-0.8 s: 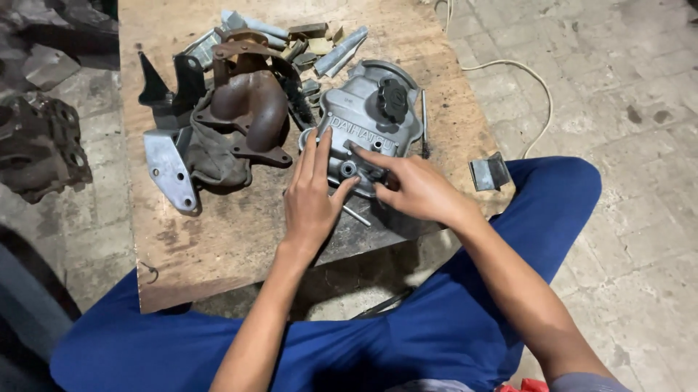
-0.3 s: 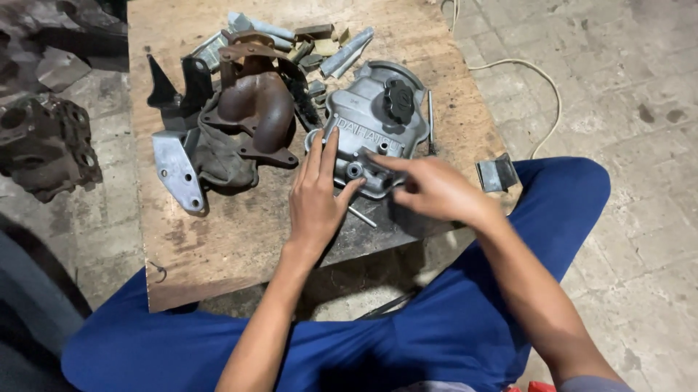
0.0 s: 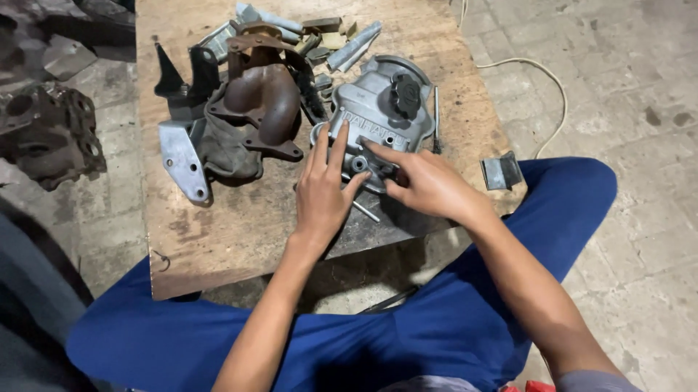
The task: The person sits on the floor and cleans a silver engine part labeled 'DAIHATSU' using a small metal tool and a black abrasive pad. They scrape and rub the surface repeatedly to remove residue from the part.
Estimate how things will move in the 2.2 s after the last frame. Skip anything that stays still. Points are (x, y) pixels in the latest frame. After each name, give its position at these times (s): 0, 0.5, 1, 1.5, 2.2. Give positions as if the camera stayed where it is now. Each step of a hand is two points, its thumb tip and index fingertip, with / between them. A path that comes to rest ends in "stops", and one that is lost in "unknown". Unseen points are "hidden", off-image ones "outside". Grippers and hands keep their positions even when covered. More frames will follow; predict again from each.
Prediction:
small dark abrasive pad: (362, 142) (366, 141) (383, 158) stops
right hand: (390, 188)/(368, 148) (396, 191)/(374, 149) (418, 192)/(394, 162) stops

